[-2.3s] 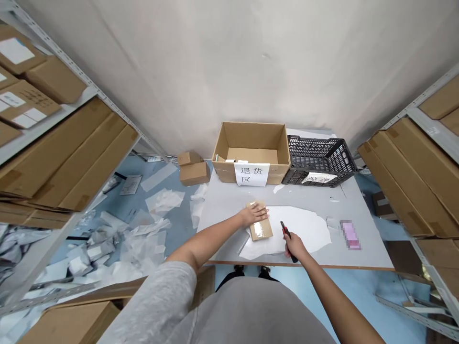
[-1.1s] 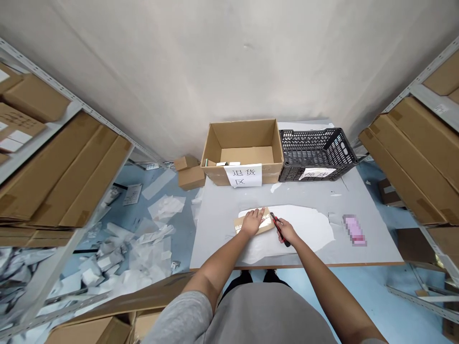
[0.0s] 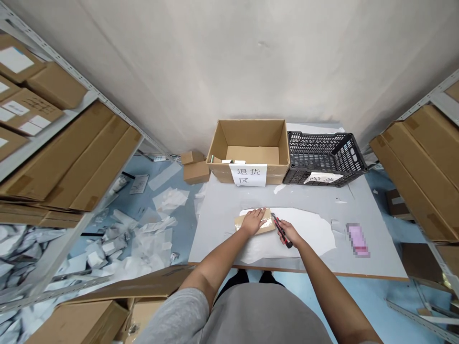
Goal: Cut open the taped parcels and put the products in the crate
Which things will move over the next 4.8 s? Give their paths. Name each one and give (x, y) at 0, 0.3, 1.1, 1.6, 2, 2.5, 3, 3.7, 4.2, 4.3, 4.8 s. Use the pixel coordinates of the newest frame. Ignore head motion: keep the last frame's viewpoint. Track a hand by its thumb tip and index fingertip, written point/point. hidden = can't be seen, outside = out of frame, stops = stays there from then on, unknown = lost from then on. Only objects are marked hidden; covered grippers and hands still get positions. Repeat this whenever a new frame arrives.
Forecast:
red and black utility knife: (283, 231) (281, 233) (278, 223) (281, 233) (281, 232) (282, 233) (281, 232) (284, 226) (276, 214) stops
left hand: (266, 220)/(267, 208) (265, 221)/(267, 209) (265, 221)/(264, 209) (264, 220)/(265, 210) (268, 219)/(269, 209) (268, 219)/(268, 209) (268, 219)/(269, 209) (265, 221)/(268, 215) (267, 233)/(268, 219) (266, 234)/(269, 220) (272, 233)/(267, 222)
right hand: (277, 220)/(278, 225) (277, 222)/(277, 226) (269, 221)/(276, 218) (275, 221)/(277, 226) (274, 221)/(277, 226) (275, 222)/(277, 227) (274, 221)/(276, 226) (277, 220)/(278, 219) (270, 216)/(272, 212) stops

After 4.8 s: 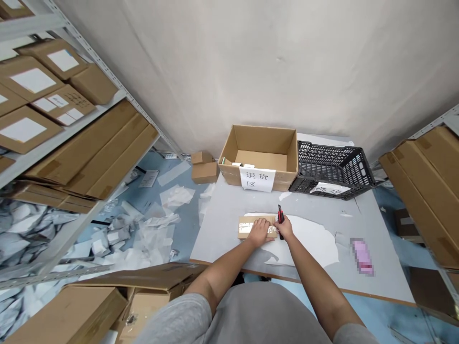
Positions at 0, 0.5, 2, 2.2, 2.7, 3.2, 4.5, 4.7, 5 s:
red and black utility knife: (281, 221) (286, 239) (290, 241) (284, 233) (280, 228) (288, 237) (287, 234) (288, 242) (287, 244)
left hand: (274, 238)/(270, 227) (275, 236)/(270, 226) (263, 230)/(261, 214) (249, 240)/(250, 214) (271, 246)/(257, 226) (264, 244)/(271, 231) (275, 231)/(272, 226) stops
right hand: (271, 222)/(277, 218) (281, 228)/(281, 234) (283, 234)/(285, 240) (276, 231)/(283, 232) (270, 229)/(274, 224) (278, 236)/(285, 235) (282, 224)/(282, 227) (284, 233)/(284, 234) (284, 235)/(281, 234)

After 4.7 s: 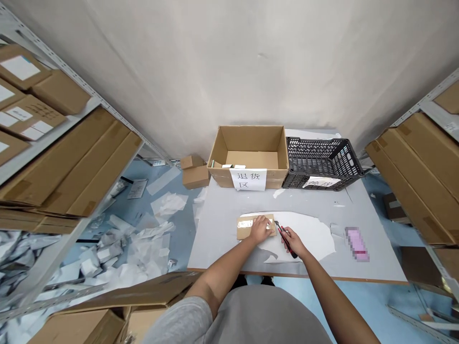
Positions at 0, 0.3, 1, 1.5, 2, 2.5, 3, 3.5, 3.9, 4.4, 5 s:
red and black utility knife: (285, 240) (285, 241) (284, 242) (287, 245) (280, 226) (279, 230) stops
left hand: (273, 230)/(270, 226) (272, 230)/(270, 226) (270, 228)/(269, 224) (271, 227)/(270, 223) (265, 220)/(270, 212) (266, 223)/(270, 214) (266, 221)/(270, 213) stops
right hand: (281, 231)/(281, 232) (281, 233)/(278, 232) (280, 233)/(278, 231) (283, 234)/(279, 234) (270, 223)/(277, 222) (272, 224)/(276, 225) (276, 223)/(277, 219) stops

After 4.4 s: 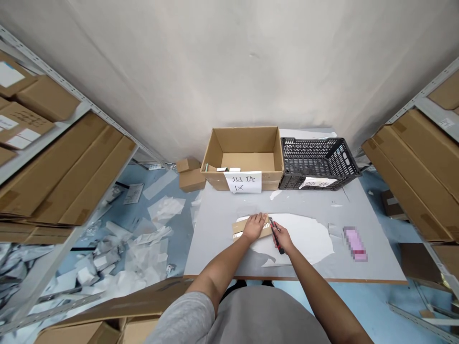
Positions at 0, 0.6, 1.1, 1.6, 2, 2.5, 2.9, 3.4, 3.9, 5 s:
left hand: (264, 223)/(266, 214) (265, 222)/(265, 214) (266, 223)/(265, 215) (265, 222)/(265, 215) (265, 223)/(266, 216) (264, 221)/(265, 214) (266, 224)/(265, 215) (267, 225)/(266, 216) (267, 225)/(267, 217) (255, 240)/(255, 224)

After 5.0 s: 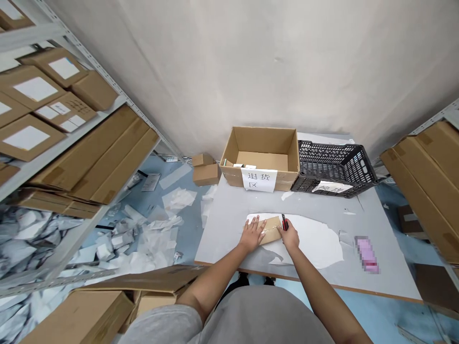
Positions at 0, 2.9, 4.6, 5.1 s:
red and black utility knife: (285, 226) (274, 224) (268, 237) (275, 255)
left hand: (264, 236)/(265, 221) (255, 216)/(249, 213) (254, 218)/(249, 213) (259, 219)/(256, 208)
right hand: (277, 226)/(284, 218) (270, 223)/(270, 223) (266, 240)/(267, 237) (274, 263)/(274, 254)

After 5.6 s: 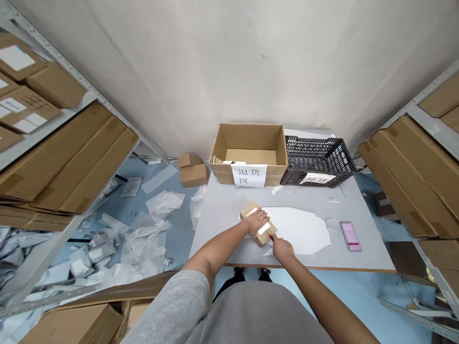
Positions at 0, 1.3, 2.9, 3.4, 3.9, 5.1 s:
small taped cardboard parcel: (258, 223) (251, 228) stops
red and black utility knife: (275, 242) (276, 225) (278, 234) (278, 233) (278, 232) (278, 238)
left hand: (257, 237)/(269, 219) (261, 225)/(262, 214) (263, 224)/(263, 212) stops
right hand: (277, 244)/(273, 238) (267, 227)/(274, 225) (271, 224)/(272, 229) unknown

